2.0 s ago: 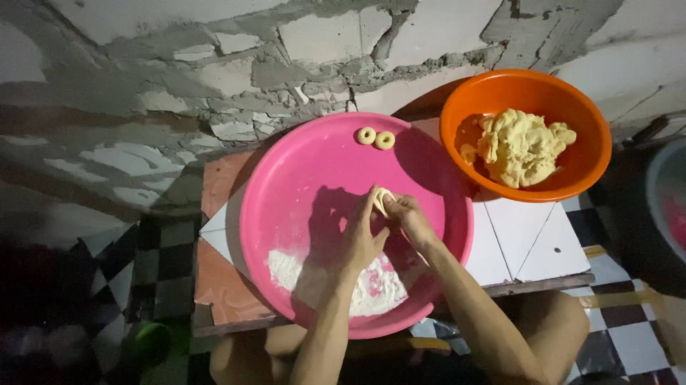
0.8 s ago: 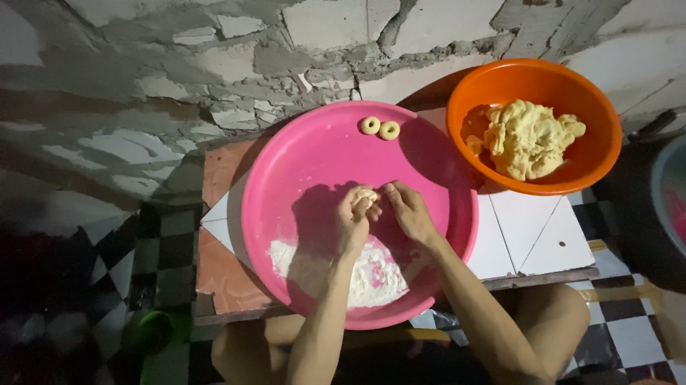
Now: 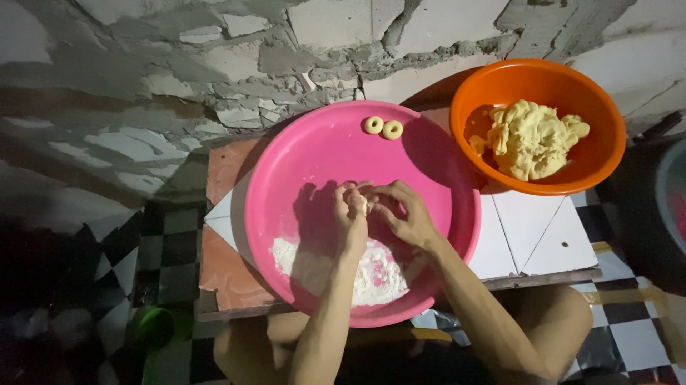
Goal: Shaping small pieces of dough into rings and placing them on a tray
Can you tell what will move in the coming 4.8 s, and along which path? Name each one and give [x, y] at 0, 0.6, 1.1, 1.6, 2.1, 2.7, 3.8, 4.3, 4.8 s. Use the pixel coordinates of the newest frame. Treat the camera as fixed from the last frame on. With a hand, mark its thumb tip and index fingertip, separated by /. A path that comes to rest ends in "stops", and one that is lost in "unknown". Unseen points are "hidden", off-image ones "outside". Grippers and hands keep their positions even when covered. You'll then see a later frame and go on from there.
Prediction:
small piece of pale yellow dough: [362, 204] [379, 200] [395, 187] [399, 187] [386, 199] [356, 203] [353, 199] [353, 197] [366, 198]
left hand: [353, 193]/[354, 185] [348, 185]/[364, 180] [373, 191]/[379, 186] [369, 194]/[378, 190] [390, 199]/[390, 186] [349, 196]/[363, 197] [357, 195]/[360, 189] [352, 198]/[360, 191] [369, 199]/[369, 184]
right hand: [377, 205]/[373, 194] [388, 206]/[375, 196] [390, 187]/[385, 187] [393, 187]/[389, 185] [385, 200]/[385, 176] [407, 201]/[399, 207] [397, 202]/[389, 192] stops

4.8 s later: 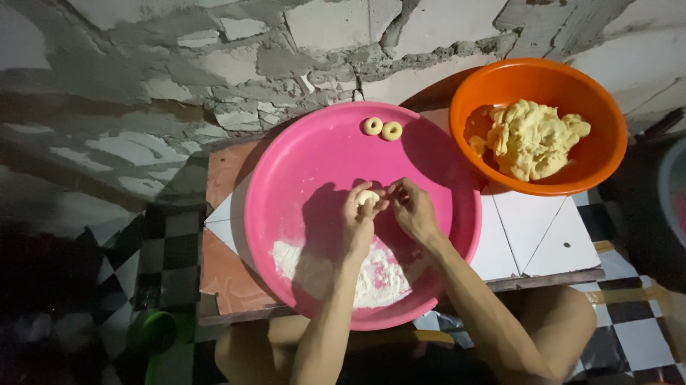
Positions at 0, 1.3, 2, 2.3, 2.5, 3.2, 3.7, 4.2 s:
small piece of pale yellow dough: [368, 198] [400, 192] [393, 192] [390, 200] [381, 190] [372, 191] [376, 192] [354, 192]
left hand: [371, 199]/[371, 184] [382, 196]/[387, 186] [378, 198]/[381, 194] [381, 199]/[381, 196] [384, 195]/[373, 182] [365, 191]/[364, 184] [375, 190]/[368, 187] [353, 191]/[346, 181]
right hand: [396, 202]/[389, 193] [398, 187]/[388, 189] [394, 166]/[390, 180] [393, 191]/[389, 183] [384, 191]/[377, 186] [373, 202]/[378, 186] [381, 198]/[381, 173] [375, 202]/[378, 192]

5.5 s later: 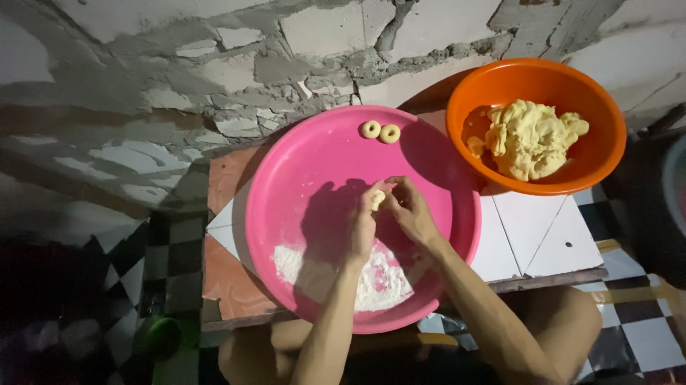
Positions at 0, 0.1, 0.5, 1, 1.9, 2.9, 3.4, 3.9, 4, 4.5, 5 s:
small piece of pale yellow dough: [376, 199] [376, 199] [388, 195] [399, 192] [399, 198] [382, 203] [364, 200] [364, 203] [367, 200] [355, 212] [384, 195]
left hand: [373, 187]/[386, 176] [375, 198]/[381, 176] [385, 215]/[386, 184] [371, 204]/[372, 191] [375, 205]/[379, 196] [389, 204]/[386, 187] [365, 203]/[370, 194] [365, 195]/[372, 190] [364, 199]/[364, 187] [364, 216]/[367, 211] [376, 207]/[373, 174]
right hand: [386, 195]/[383, 182] [388, 195]/[386, 180] [386, 202]/[374, 180] [396, 192]/[387, 195] [396, 207]/[388, 205] [378, 209]/[375, 179] [397, 196]/[387, 187] [395, 209]/[380, 195] [395, 209]/[381, 196] [393, 209]/[378, 196] [382, 198]/[373, 191]

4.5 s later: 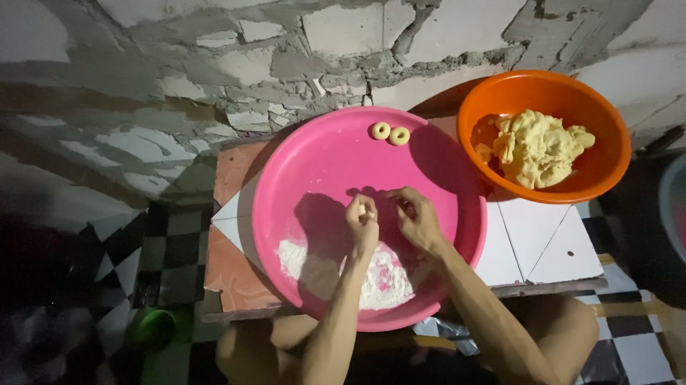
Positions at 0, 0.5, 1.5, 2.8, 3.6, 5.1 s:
small piece of pale yellow dough: [362, 212] [393, 196] [406, 196] [390, 198] [372, 201] [391, 200]
left hand: [371, 216]/[375, 212] [387, 206]/[384, 174] [383, 197]/[386, 189] [397, 219]/[395, 192] [377, 201]/[374, 193] [392, 205]/[393, 188]
right hand: [400, 210]/[386, 196] [391, 199]/[382, 191] [401, 202]/[396, 195] [391, 197]/[379, 190] [396, 201]/[391, 182] [396, 205]/[403, 193]

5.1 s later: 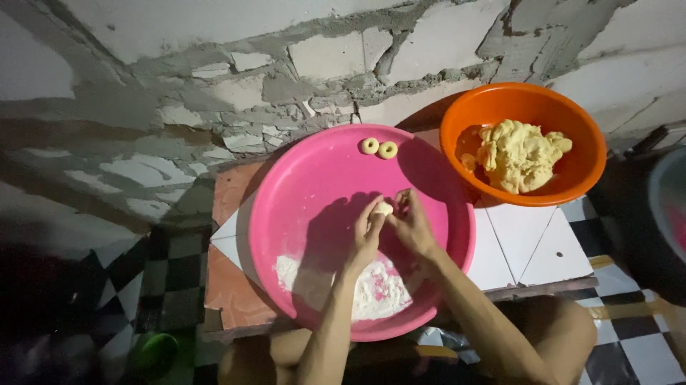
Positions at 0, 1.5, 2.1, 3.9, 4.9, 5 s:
small piece of pale yellow dough: [383, 210] [373, 207] [396, 203] [391, 224] hidden hidden
left hand: [383, 215]/[384, 198] [373, 223]/[377, 200] [380, 217]/[383, 209] [379, 205]/[383, 186] [369, 202]/[372, 160] [368, 202]/[372, 165]
right hand: [387, 214]/[394, 202] [375, 214]/[367, 204] [397, 207]/[388, 207] [407, 237]/[399, 181] [383, 238]/[386, 186] [382, 231]/[392, 187]

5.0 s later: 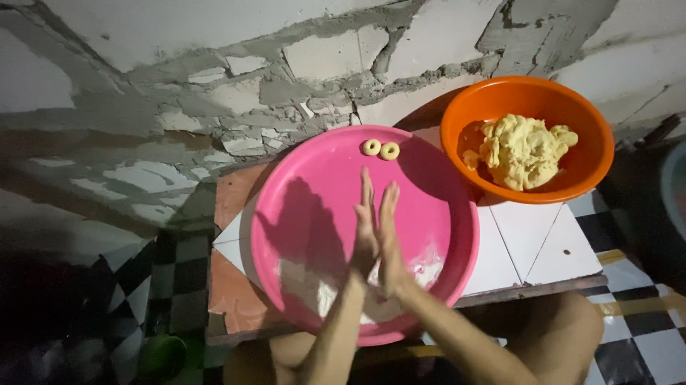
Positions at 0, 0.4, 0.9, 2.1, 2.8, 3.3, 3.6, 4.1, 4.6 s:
small piece of pale yellow dough: hidden hidden [374, 222] [376, 208] [389, 208] [385, 204] [395, 210] [379, 203] [386, 203]
left hand: [361, 206]/[366, 169] [370, 215]/[364, 177] [378, 216]/[377, 215] [369, 215]/[370, 203] [372, 211]/[374, 206] [374, 212]/[377, 207] [373, 211]/[375, 206] [380, 212]/[375, 204] [391, 207]/[384, 195]
right hand: [378, 235]/[388, 190] [393, 226]/[385, 198] [408, 185]/[395, 179] [374, 213]/[367, 208] [384, 211]/[390, 187] [391, 201]/[385, 185] [388, 217]/[388, 214] [378, 213]/[376, 191] [385, 214]/[376, 195]

